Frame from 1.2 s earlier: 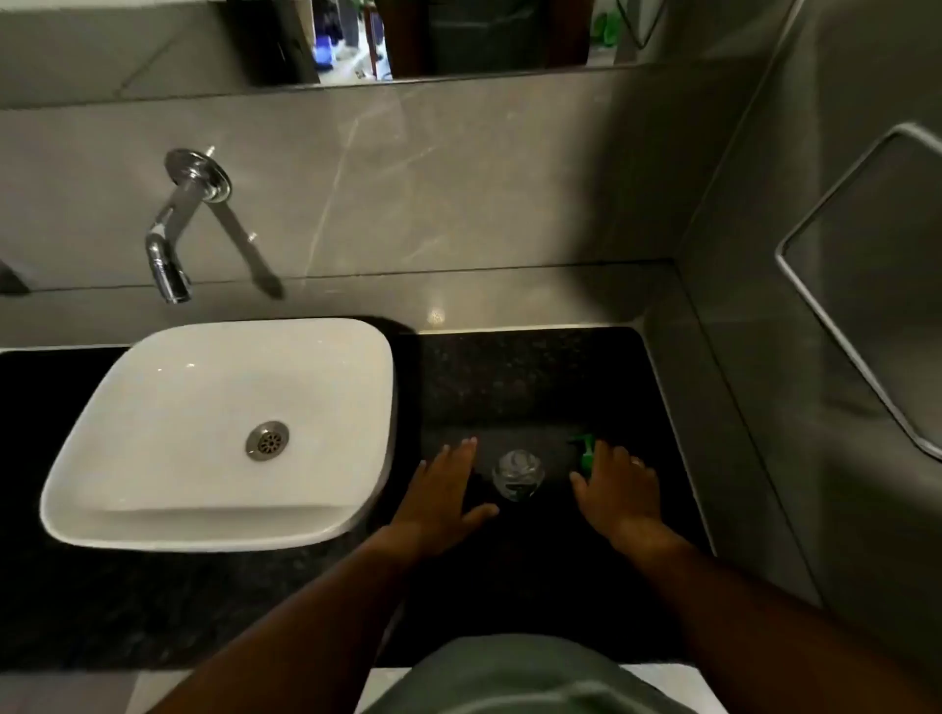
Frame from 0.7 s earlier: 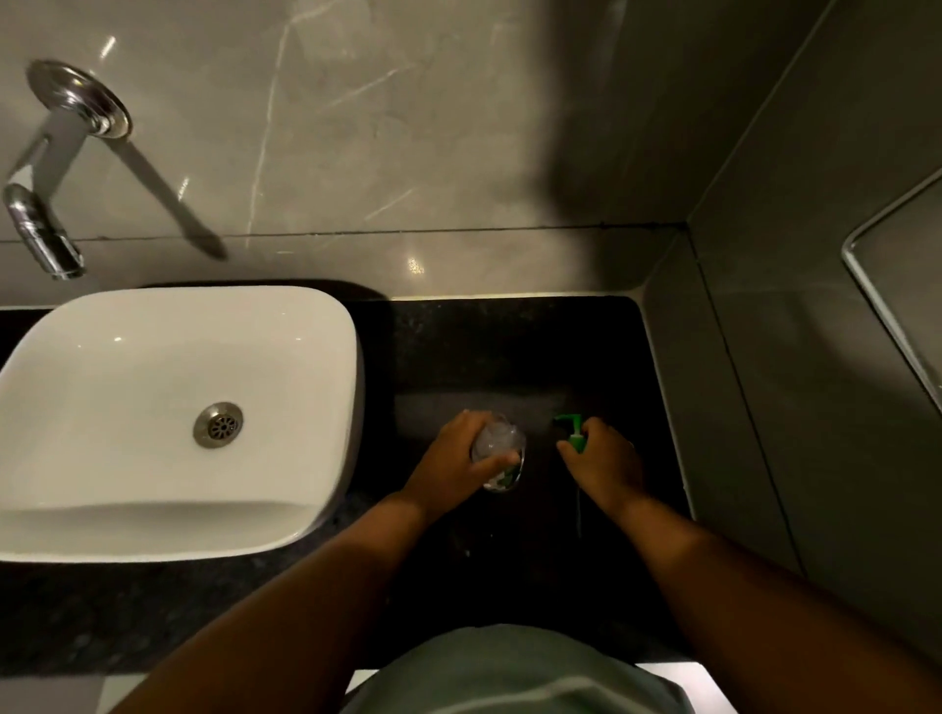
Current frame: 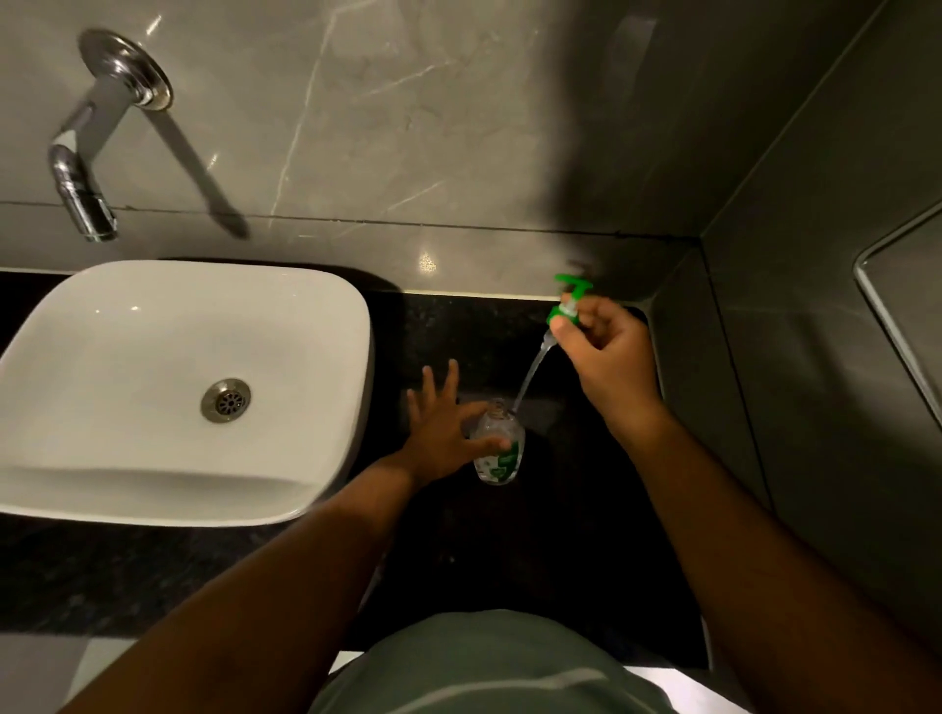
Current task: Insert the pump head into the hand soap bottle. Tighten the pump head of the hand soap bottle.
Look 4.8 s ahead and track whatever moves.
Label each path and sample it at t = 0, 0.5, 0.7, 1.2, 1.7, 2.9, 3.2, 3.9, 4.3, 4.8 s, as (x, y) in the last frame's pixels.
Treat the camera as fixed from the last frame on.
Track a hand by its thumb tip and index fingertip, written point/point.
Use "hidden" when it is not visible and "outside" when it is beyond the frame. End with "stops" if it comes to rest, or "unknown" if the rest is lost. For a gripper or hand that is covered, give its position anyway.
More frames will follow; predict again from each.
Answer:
green pump head with tube: (565, 309) (512, 357) (507, 381) (500, 402) (511, 404) stops
right hand: (554, 318)/(564, 308) (504, 371)/(511, 346) (500, 396)/(507, 369) (503, 415)/(509, 375) (492, 425)/(522, 370) (514, 426)/(541, 377) (505, 430)/(534, 376) (506, 427)/(527, 371) (499, 425)/(518, 378) (505, 426)/(509, 371)

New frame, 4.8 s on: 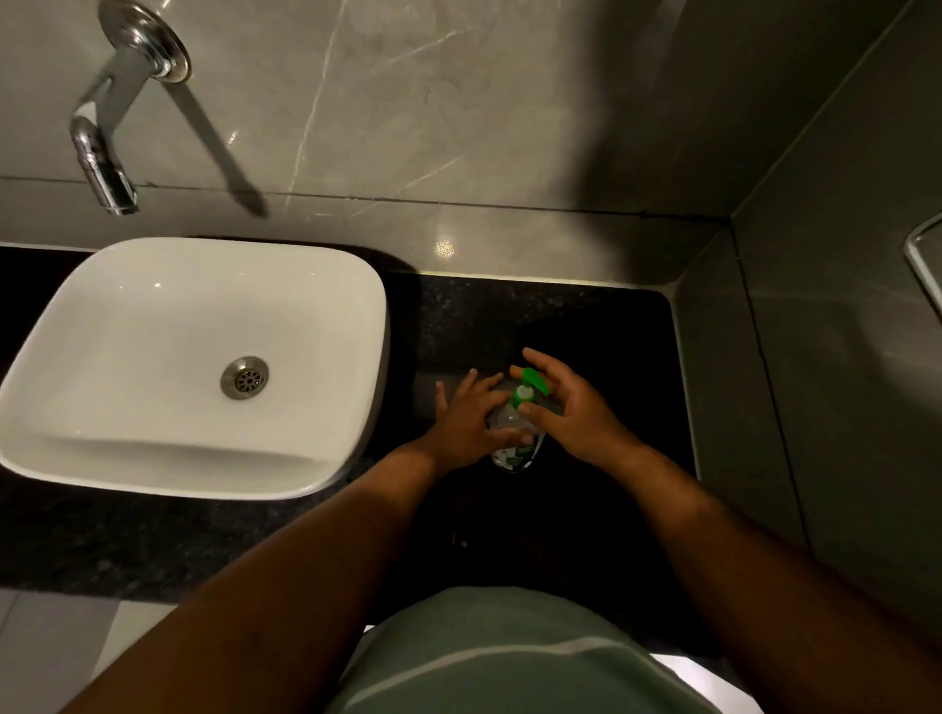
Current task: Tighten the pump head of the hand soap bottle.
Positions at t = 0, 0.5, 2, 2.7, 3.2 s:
green pump head with tube: (525, 392) (522, 392) (520, 416) (524, 428) (525, 428)
left hand: (532, 435)/(525, 387) (532, 438)/(527, 399) (516, 441)/(511, 399) (525, 453)/(526, 412) (527, 455)/(517, 411)
right hand: (520, 408)/(525, 353) (518, 412)/(522, 362) (502, 431)/(525, 392) (528, 452)/(521, 385) (523, 451)/(519, 398)

